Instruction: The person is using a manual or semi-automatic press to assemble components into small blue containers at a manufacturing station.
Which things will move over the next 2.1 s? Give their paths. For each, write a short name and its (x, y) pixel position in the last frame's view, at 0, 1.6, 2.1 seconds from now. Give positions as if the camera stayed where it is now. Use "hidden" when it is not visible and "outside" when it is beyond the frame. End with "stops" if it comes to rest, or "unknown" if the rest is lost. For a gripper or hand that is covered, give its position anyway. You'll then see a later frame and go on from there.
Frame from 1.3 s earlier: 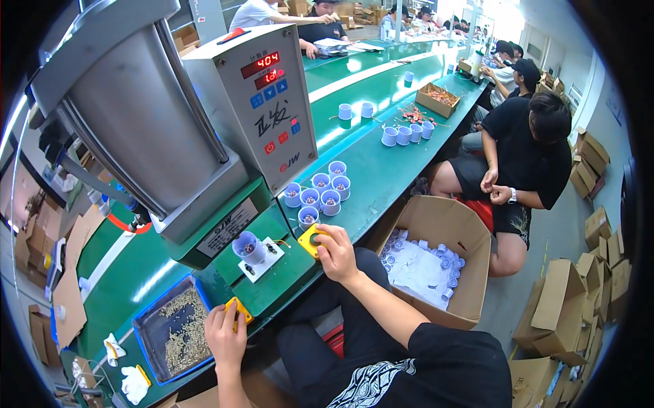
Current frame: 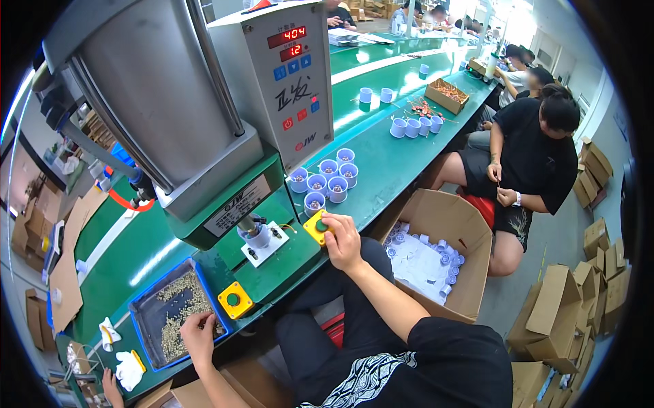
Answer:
small blue plastic cup: (257, 237) (333, 203) (363, 140)

